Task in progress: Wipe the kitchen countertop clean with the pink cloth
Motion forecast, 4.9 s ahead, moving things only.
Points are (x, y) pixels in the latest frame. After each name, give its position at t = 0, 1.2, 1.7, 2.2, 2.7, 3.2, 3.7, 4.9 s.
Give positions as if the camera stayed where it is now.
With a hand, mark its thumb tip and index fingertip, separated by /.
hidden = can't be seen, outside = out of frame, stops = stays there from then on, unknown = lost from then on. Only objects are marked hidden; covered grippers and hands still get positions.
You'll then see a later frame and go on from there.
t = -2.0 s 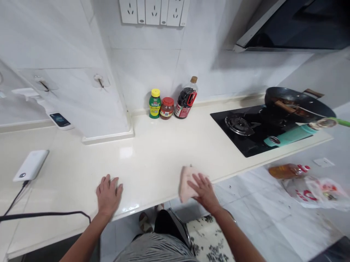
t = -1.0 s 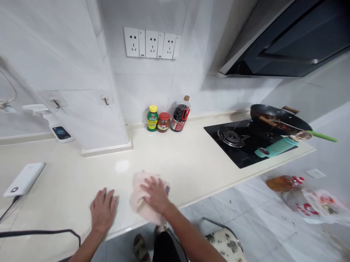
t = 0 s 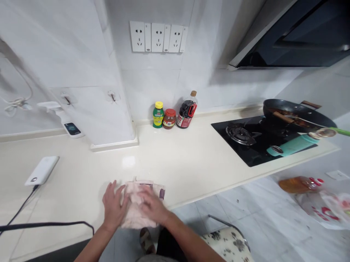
pink cloth: (141, 203) (76, 232) (74, 227) (101, 209) (108, 164) (154, 189) (75, 192) (47, 246)
left hand: (126, 196)/(125, 187) (84, 245)/(82, 225) (82, 216)/(81, 211) (104, 207)/(102, 196) (115, 157)/(107, 155) (163, 193)/(162, 181) (82, 185)/(77, 183) (52, 256)/(54, 239)
right hand: (142, 205)/(139, 194) (188, 181)/(191, 173) stops

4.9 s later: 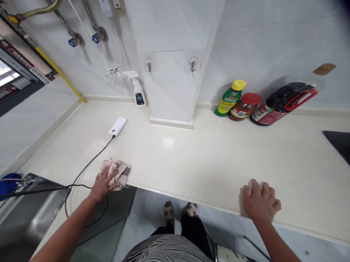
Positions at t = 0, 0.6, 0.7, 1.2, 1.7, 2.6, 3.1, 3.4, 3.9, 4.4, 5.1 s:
pink cloth: (115, 175) (117, 168) (122, 157) (161, 135) (212, 175) (196, 189) (284, 210) (219, 190) (221, 161) (235, 175) (204, 113)
left hand: (117, 182)/(119, 173) (125, 160)/(123, 159) (129, 149)/(127, 150) (169, 130)/(164, 127) (228, 194)/(230, 174) (170, 154)/(168, 150) (171, 155)/(169, 150) (171, 155)/(168, 150) (169, 155)/(168, 149) (177, 146)/(173, 140) (175, 149)/(172, 142)
right hand: (248, 188)/(252, 180) (244, 186)/(248, 179) (244, 186)/(248, 179) (245, 185)/(249, 179) (247, 184)/(250, 179) (190, 202)/(187, 187) (278, 224)/(271, 199) (207, 201)/(206, 181) (213, 172)/(213, 158) (221, 182)/(219, 170) (201, 112)/(200, 108)

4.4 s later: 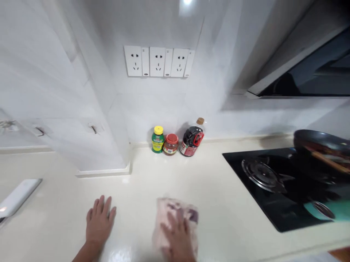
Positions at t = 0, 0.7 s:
pink cloth: (176, 226) (143, 157)
right hand: (164, 244)/(161, 225) (139, 156)/(139, 152)

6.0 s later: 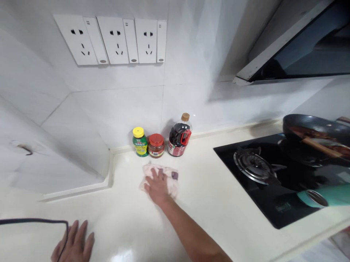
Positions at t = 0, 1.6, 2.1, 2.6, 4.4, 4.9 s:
pink cloth: (160, 182) outside (234, 244) (193, 219) outside outside
right hand: (146, 184)/(146, 178) outside (228, 245)/(224, 230) (180, 220)/(180, 209) (188, 232)/(193, 218) unknown

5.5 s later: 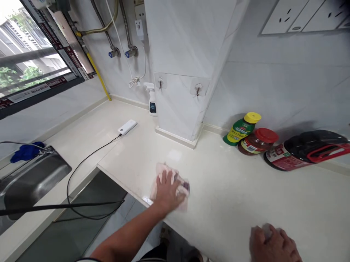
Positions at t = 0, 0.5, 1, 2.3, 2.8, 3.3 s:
pink cloth: (171, 187) (121, 172) (113, 170) (141, 152) (207, 215) (154, 159)
left hand: (182, 195)/(179, 182) (126, 171)/(123, 166) (118, 168)/(113, 165) (147, 149)/(145, 145) (219, 236)/(222, 220) (162, 159)/(154, 147)

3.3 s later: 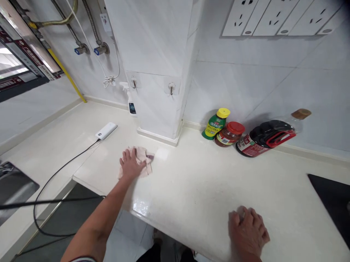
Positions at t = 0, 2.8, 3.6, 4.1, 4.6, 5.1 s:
pink cloth: (137, 163) (172, 248) (164, 201) (197, 226) (222, 216) (184, 178)
left hand: (145, 162)/(136, 151) (180, 239)/(177, 233) (140, 182)/(140, 179) (144, 183)/(143, 177) (147, 184)/(144, 176) (154, 184)/(155, 175)
right hand: (236, 213)/(243, 207) (237, 215)/(243, 208) (152, 217)/(158, 195) (194, 242)/(194, 222) (206, 224)/(211, 211) (180, 194)/(182, 180)

